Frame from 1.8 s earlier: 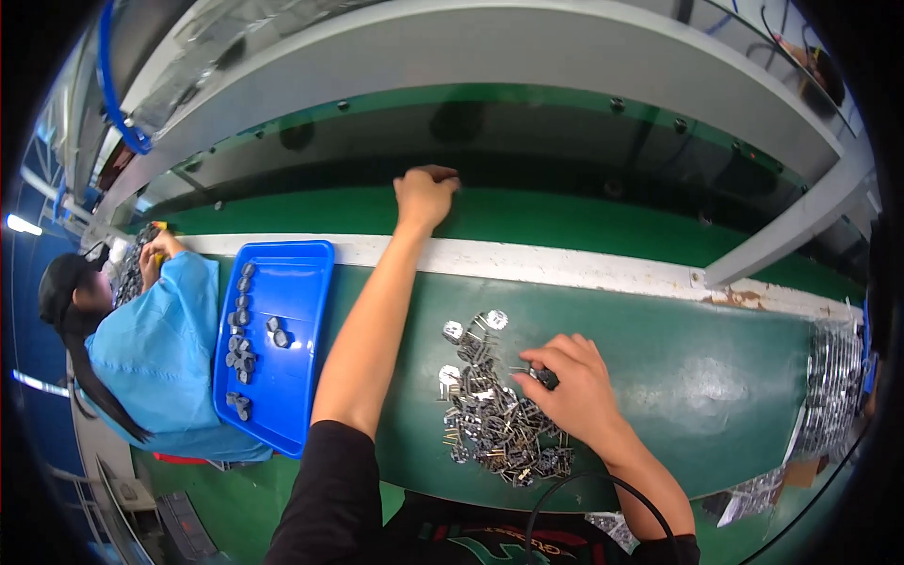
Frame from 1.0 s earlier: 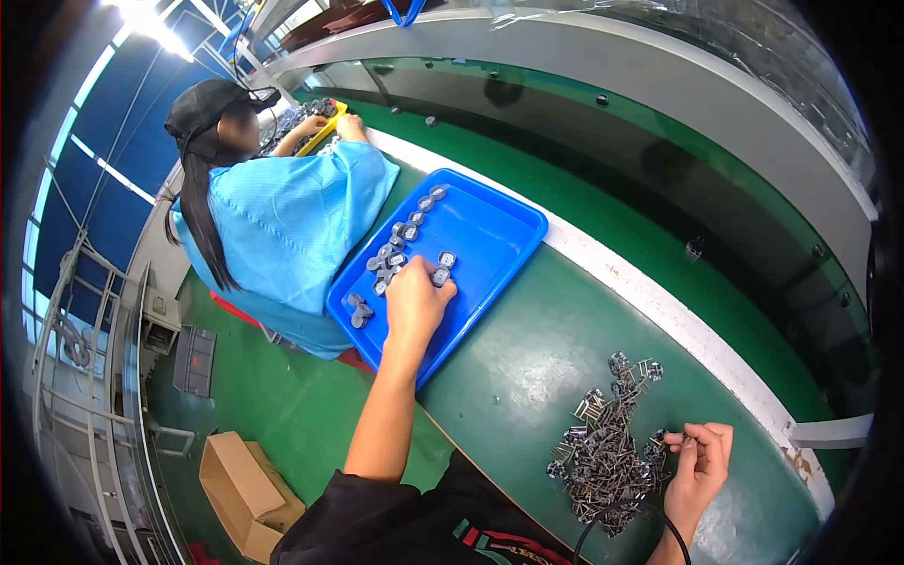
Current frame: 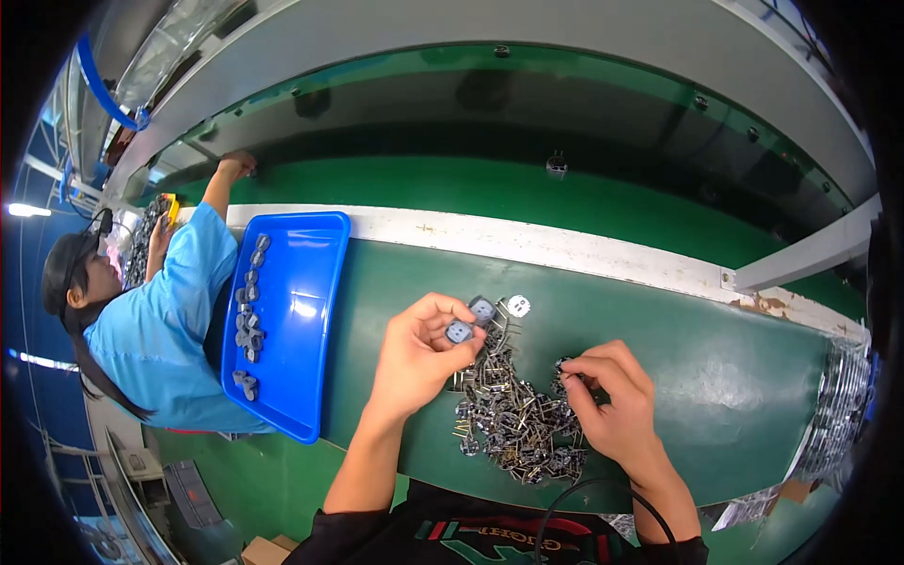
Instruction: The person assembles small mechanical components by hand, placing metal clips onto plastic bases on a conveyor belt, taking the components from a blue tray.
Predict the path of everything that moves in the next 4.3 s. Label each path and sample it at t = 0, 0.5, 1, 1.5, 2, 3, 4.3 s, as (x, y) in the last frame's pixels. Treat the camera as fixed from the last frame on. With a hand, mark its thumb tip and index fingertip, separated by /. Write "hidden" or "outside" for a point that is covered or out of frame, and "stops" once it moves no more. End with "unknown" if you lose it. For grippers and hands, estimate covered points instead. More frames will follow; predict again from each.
grey plastic base: (482, 309) (571, 294) (650, 278) (650, 278) (650, 278) (650, 278) (627, 312)
grey plastic base: (459, 332) (591, 365) (571, 339) (604, 361) (613, 357) (683, 205) (683, 205)
pronged metal clip: (564, 369) (606, 337) (623, 343) (603, 358) (593, 360) hidden hidden
pronged metal clip: hidden hidden hidden hidden hidden (635, 364) (661, 316)
left hand: (478, 344)/(473, 316) (598, 387)/(615, 368) (566, 358)/(578, 322) (587, 389)/(593, 349) (582, 391)/(586, 349) (635, 251)/(627, 225) (624, 327)/(633, 302)
right hand: (571, 376)/(568, 367) (619, 328)/(610, 321) (629, 340)/(631, 330) (611, 362)/(622, 354) (597, 367)/(609, 361) (639, 371)/(628, 363) (670, 307)/(664, 308)

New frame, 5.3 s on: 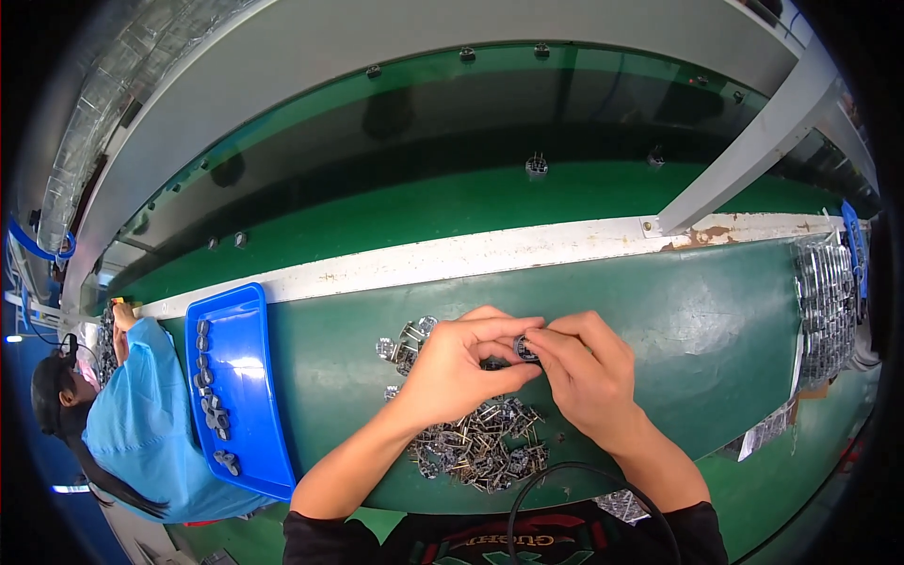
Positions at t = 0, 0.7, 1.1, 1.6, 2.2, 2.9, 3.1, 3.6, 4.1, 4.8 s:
grey plastic base: (524, 346) (581, 215) (604, 148) stops
grey plastic base: (240, 239) (240, 239) (240, 239) (240, 239) (283, 225) (472, 366) (476, 374) (479, 371) (487, 367) (458, 297)
left hand: (531, 367)/(545, 325) (367, 179)/(349, 177) (240, 422)/(218, 432) (239, 390)/(210, 381) (292, 235)/(289, 212) (491, 382)/(489, 328) (495, 393)/(496, 340) (509, 398)/(503, 361) (506, 398)/(501, 362) (443, 301)/(443, 279)
right hand: (540, 345)/(538, 331) (550, 346)/(542, 340) (570, 323)/(550, 321) (560, 323)/(548, 324) (519, 335)/(520, 326) (516, 375)/(512, 357) (524, 372)/(522, 354) (520, 376)/(522, 363) (511, 375)/(516, 365) (550, 342)/(525, 312)

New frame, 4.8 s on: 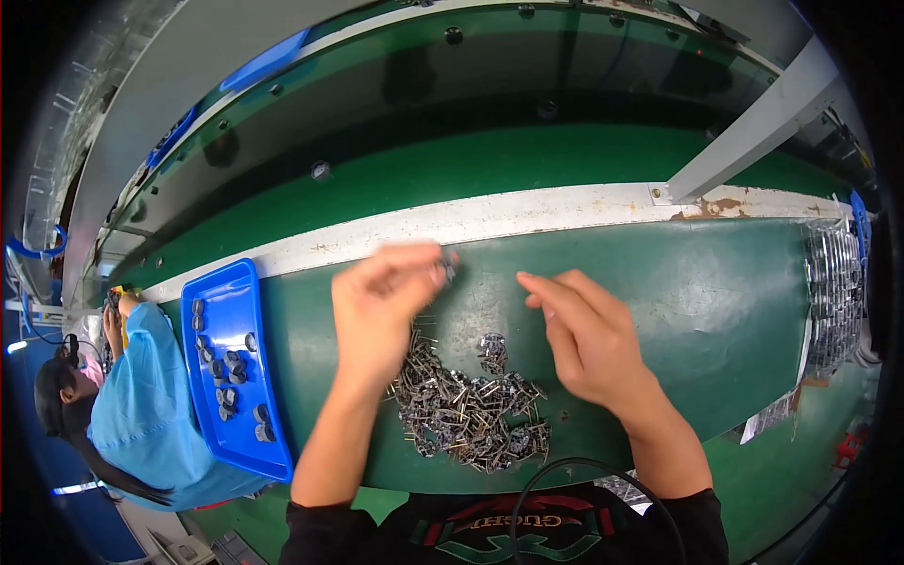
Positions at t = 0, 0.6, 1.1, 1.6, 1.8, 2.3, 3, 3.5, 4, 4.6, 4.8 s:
grey plastic base: (446, 268) (611, 97) stops
grey plastic base: (321, 171) (345, 191) (369, 210) (436, 342) (435, 334) (481, 346) (496, 373) (474, 353) (336, 173) (365, 161) (365, 161)
grey plastic base: hidden (123, 284) (123, 284) (123, 284) (123, 284) (123, 284) (123, 284) (123, 284) (123, 284) (206, 246) (216, 255)
pronged metal clip: hidden (496, 365) (527, 347) (521, 327) (546, 316) (517, 345) (510, 368) hidden hidden hidden hidden
pronged metal clip: hidden hidden hidden hidden hidden hidden (503, 324) (503, 324) (508, 332) (513, 343) (518, 346)
left hand: (437, 272)/(436, 248) (387, 114)/(376, 113) (388, 216)/(385, 193) (468, 352)/(470, 301) (469, 347)/(467, 295) (490, 371)/(493, 324) (504, 389)/(504, 348) (494, 373)/(495, 337) (356, 159)/(346, 160) (227, 243)/(218, 238) (230, 228)/(222, 225)
right hand: (551, 316)/(525, 284) (508, 377)/(482, 358) (548, 345)/(512, 336) (537, 335)/(526, 317) (532, 329)/(523, 307) (524, 354)/(525, 329) (524, 364)/(530, 354) (523, 360)/(505, 337) (513, 341)/(505, 321) (527, 332)/(512, 324) (528, 335)/(510, 329)

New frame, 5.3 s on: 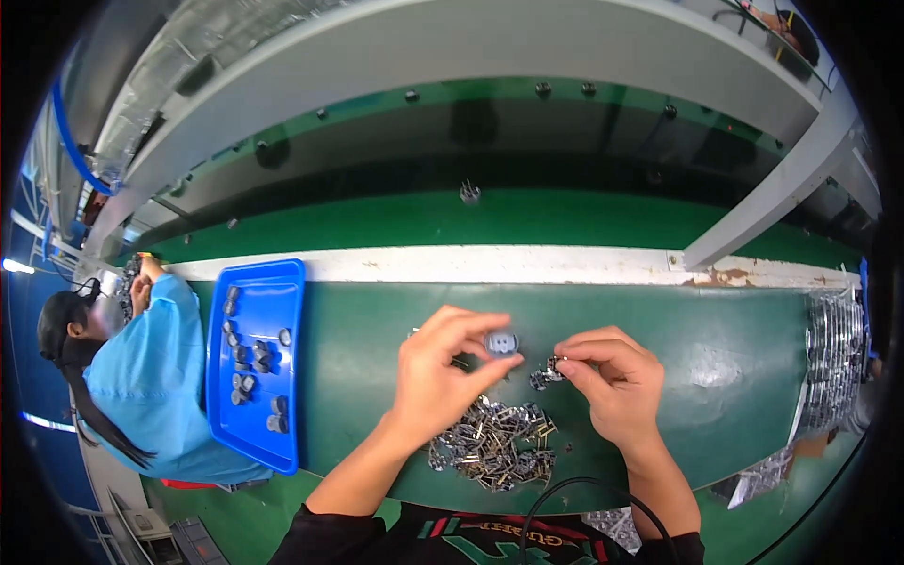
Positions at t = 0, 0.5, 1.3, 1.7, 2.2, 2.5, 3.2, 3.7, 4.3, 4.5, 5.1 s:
grey plastic base: (501, 343) (521, 378) (478, 267) (509, 227) (541, 184) stops
grey plastic base: (285, 336) (285, 336) (285, 336) (285, 336) (289, 338) (320, 327) (526, 396) (519, 391) (477, 245) (453, 192) (485, 186)
grey plastic base: (232, 223) (232, 223) (232, 223) (232, 223) (232, 223) (232, 223) (232, 223) (232, 223) (232, 223) (232, 223) (342, 208)
pronged metal clip: (555, 366) (542, 382) hidden hidden hidden hidden hidden hidden hidden hidden hidden
pronged metal clip: hidden hidden (546, 374) (543, 381) (549, 372) (547, 375) (532, 395) (525, 390) hidden hidden hidden
left hand: (512, 356)/(500, 308) (538, 403)/(540, 360) (483, 272)/(485, 250) (411, 183)/(397, 177) (295, 355)/(293, 330) (342, 345)/(331, 310) (540, 416)/(529, 382) (532, 408)/(522, 377) (465, 241)/(467, 230) (454, 184)/(449, 180) (353, 213)/(342, 199)
right hand: (560, 366)/(565, 350) (541, 387)/(547, 376) (569, 362)/(556, 344) (546, 381)/(545, 370) (555, 368)/(550, 356) (557, 367)/(557, 358) (537, 393)/(541, 386) (530, 391)/(534, 381) (535, 406)/(525, 396) (539, 408)/(539, 402) (530, 393)/(522, 381)

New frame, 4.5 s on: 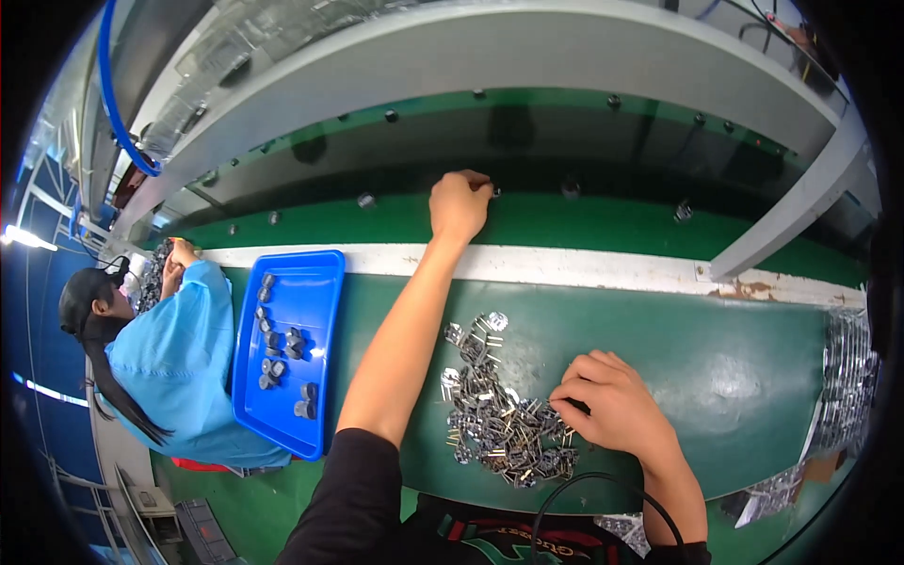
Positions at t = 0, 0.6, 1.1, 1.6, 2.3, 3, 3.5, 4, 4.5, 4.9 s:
grey plastic base: (496, 191) (670, 202) stops
grey plastic base: (366, 201) (384, 201) (549, 376) (549, 378) (446, 182) (476, 179) stops
grey plastic base: (274, 218) (274, 218) (274, 218) (274, 218) (274, 218) hidden hidden hidden (558, 361) (548, 385)
pronged metal clip: hidden hidden hidden hidden (562, 412) (572, 380) (615, 316) (689, 299) (577, 365) (554, 389)
left hand: (491, 185)/(486, 181) (390, 209)/(380, 194) (551, 398)/(564, 358) (552, 397)/(567, 357) (444, 177)/(437, 177) (393, 202)/(392, 196) (557, 368)/(568, 346) (631, 414)/(644, 387) (558, 381)/(550, 346) (562, 403)/(543, 380)
right hand: (564, 404)/(565, 398) (557, 388)/(551, 376) (564, 380)/(571, 367) (563, 380)/(562, 365) (566, 418)/(565, 405) (575, 377)/(571, 368) (623, 311)/(620, 309) (701, 293)/(688, 290) (583, 363)/(589, 348) (560, 388)/(563, 379)

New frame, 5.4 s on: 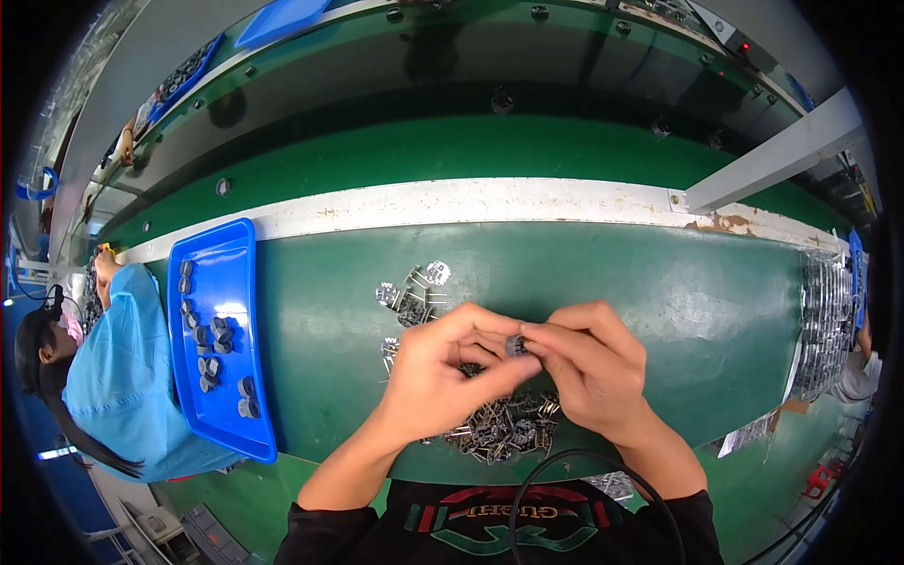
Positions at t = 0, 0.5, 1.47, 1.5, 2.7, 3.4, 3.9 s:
grey plastic base: (516, 345) (393, 123) (440, 105) stops
grey plastic base: (223, 186) (223, 186) (362, 207) (382, 224) (522, 362) (373, 126) hidden
pronged metal clip: hidden (492, 374) (530, 339) (530, 341) (524, 353) hidden hidden
left hand: (530, 366)/(513, 336) (391, 121)/(385, 117) (351, 203)/(353, 185) (380, 232)/(383, 208) (525, 378)/(511, 343) (366, 122)/(361, 117) (229, 259)/(220, 259)
right hand: (538, 343)/(529, 320) (508, 385)/(498, 375) (537, 342)/(533, 324) (539, 340)/(535, 321) (533, 362)/(532, 345) (494, 386)/(492, 377) (524, 354)/(525, 352)

